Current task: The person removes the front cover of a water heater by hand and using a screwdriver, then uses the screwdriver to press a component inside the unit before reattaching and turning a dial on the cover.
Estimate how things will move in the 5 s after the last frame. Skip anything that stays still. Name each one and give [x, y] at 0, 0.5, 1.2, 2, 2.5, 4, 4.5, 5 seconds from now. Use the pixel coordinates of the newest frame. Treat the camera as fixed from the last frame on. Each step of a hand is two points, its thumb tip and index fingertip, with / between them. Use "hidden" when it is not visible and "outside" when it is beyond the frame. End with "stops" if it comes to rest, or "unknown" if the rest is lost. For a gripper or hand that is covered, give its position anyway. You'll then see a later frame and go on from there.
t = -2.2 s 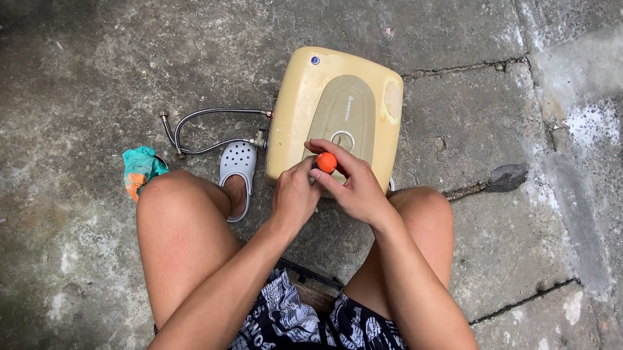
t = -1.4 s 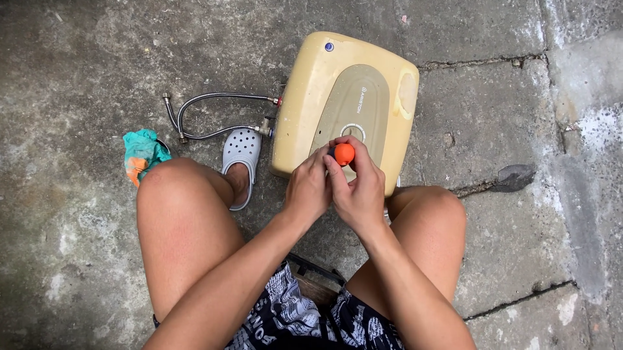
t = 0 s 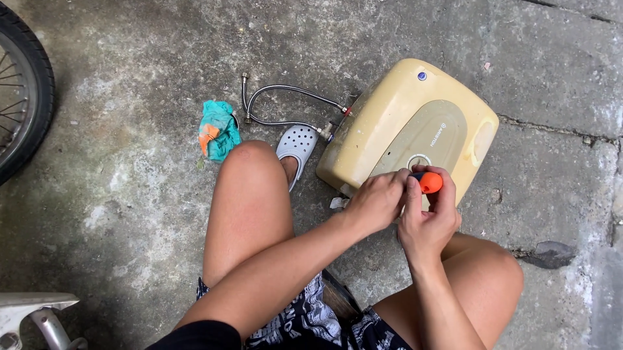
orange and blue screwdriver: [425, 182] [421, 185] [422, 181] [419, 180] [414, 179] [423, 182] [470, 191] [545, 229]
left hand: [399, 194]/[404, 183] [411, 192]/[408, 185] [404, 191]/[408, 178] [399, 192]/[404, 184] [392, 189]/[398, 179] [402, 193]/[402, 188] [369, 169]/[377, 165] [420, 189]/[414, 181]
right hand: [411, 178]/[428, 165] [410, 185]/[419, 165] [412, 184]/[427, 166] [411, 185]/[428, 165] [409, 182]/[430, 166] [416, 188]/[430, 162] [464, 198]/[492, 179] [594, 234]/[592, 230]

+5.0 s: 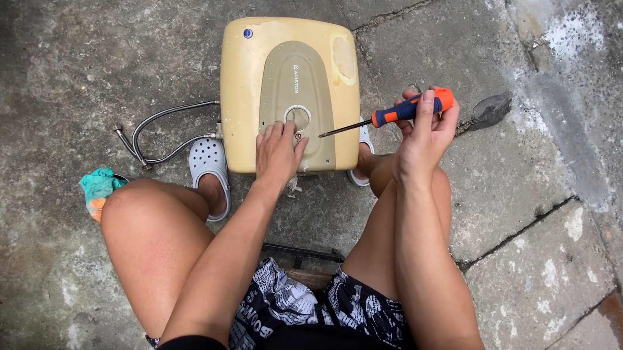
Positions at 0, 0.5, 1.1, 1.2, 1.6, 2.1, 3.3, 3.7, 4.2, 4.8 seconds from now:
orange and blue screwdriver: [399, 113] [426, 115] [417, 111] [414, 111] [409, 117] [410, 119] [361, 133] [355, 138] [357, 134] [361, 132]
small metal screw: hidden [336, 132] [329, 139] [328, 143] [329, 152] [333, 158] hidden hidden [335, 160] hidden
left hand: [303, 139]/[295, 135] [331, 138]/[328, 127] [327, 146]/[334, 133] [325, 148]/[333, 135] [324, 157]/[333, 148] [332, 162]/[336, 155] [324, 164]/[325, 165] [323, 165]/[321, 165] [322, 145]/[331, 142] [373, 145]/[370, 117]
right hand: [431, 93]/[435, 88] [471, 100]/[460, 99] [461, 93]/[450, 90] [460, 93]/[449, 86] [452, 94]/[442, 81] [449, 96]/[441, 84] [346, 144]/[359, 116] [342, 146]/[354, 119] stops

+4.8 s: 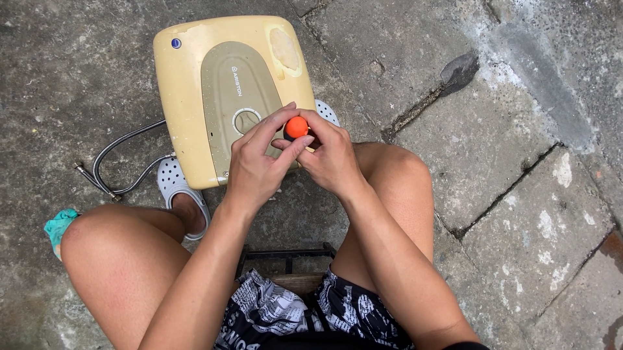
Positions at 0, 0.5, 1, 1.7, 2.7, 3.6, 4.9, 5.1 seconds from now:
orange and blue screwdriver: [296, 129] [302, 140] [298, 151] [295, 140] [298, 141] [291, 131] [296, 137] [295, 139]
left hand: [308, 141]/[298, 112] [308, 149]/[311, 123] [309, 156]/[315, 139] [308, 147]/[315, 115] [308, 148]/[311, 126] [291, 138]/[292, 121] [292, 145]/[308, 126] [302, 142]/[307, 125]
right hand: [283, 143]/[287, 115] [292, 152]/[298, 142] [291, 160]/[290, 141] [303, 157]/[298, 151] [297, 152]/[293, 152] [287, 152]/[286, 137] [299, 153]/[297, 152] [292, 153]/[286, 142]

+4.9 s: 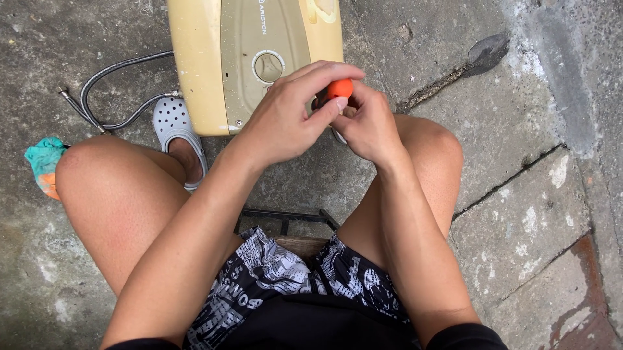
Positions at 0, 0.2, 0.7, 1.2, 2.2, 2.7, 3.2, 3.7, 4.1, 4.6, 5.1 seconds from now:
orange and blue screwdriver: [338, 90] [336, 93] [336, 88] [334, 90] [337, 86] [339, 84] [333, 101] [329, 102] [337, 97] [333, 105] [334, 107]
left hand: [339, 99]/[363, 78] [350, 97]/[361, 77] [346, 93]/[352, 71] [344, 87]/[350, 65] [354, 96]/[379, 87] [373, 61]/[374, 46] [373, 58]/[375, 69] [363, 56]/[366, 86] [367, 66]/[371, 79] [373, 75]/[371, 76] [80, 154]/[91, 132]
right hand: [331, 111]/[331, 110] [325, 109]/[320, 96] [327, 111]/[327, 101] [330, 112]/[330, 114] [337, 104]/[328, 94] [328, 116]/[326, 106] [327, 121]/[328, 118] [327, 123]/[323, 113] [326, 120]/[319, 108] [324, 126]/[320, 113] [316, 129]/[313, 109]

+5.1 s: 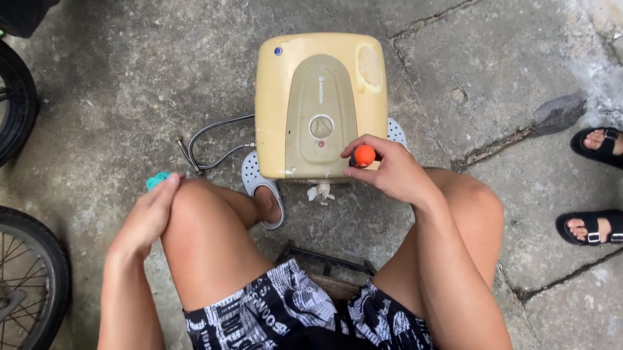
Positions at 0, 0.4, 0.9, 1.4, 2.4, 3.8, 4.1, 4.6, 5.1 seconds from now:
orange and blue screwdriver: [362, 157] [357, 170] [356, 163] [350, 162] [352, 165] [349, 165] [346, 164] [358, 160] [357, 159]
left hand: [181, 178]/[189, 165] [294, 169]/[298, 170] [355, 209]/[370, 196] [356, 201]/[372, 188] [350, 206]/[364, 192] unknown
right hand: [345, 173]/[345, 157] [361, 180]/[364, 168] [348, 170]/[376, 171] [353, 166]/[363, 156] [352, 166]/[362, 162] [354, 168]/[359, 155] [367, 176]/[356, 162] [345, 175]/[350, 148] [348, 170]/[361, 151]

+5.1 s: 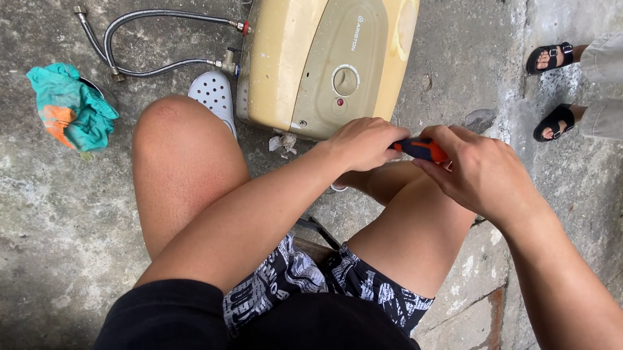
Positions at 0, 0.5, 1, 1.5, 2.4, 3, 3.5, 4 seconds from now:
orange and blue screwdriver: [415, 148] [414, 144] [408, 150] [404, 147] [415, 148] [424, 160] [423, 136] [411, 139]
left hand: [396, 153]/[396, 149] [389, 149]/[410, 139] [359, 113]/[379, 112] [352, 110]/[371, 109] [335, 140]/[373, 118] [342, 145]/[373, 114] [332, 130]/[369, 113] [333, 132]/[365, 117]
right hand: [416, 161]/[434, 144] [420, 150]/[450, 150] [408, 158]/[427, 157] [405, 151]/[418, 156] [411, 163]/[416, 141] [422, 177]/[415, 145] [418, 153]/[421, 126] [396, 151]/[394, 131]

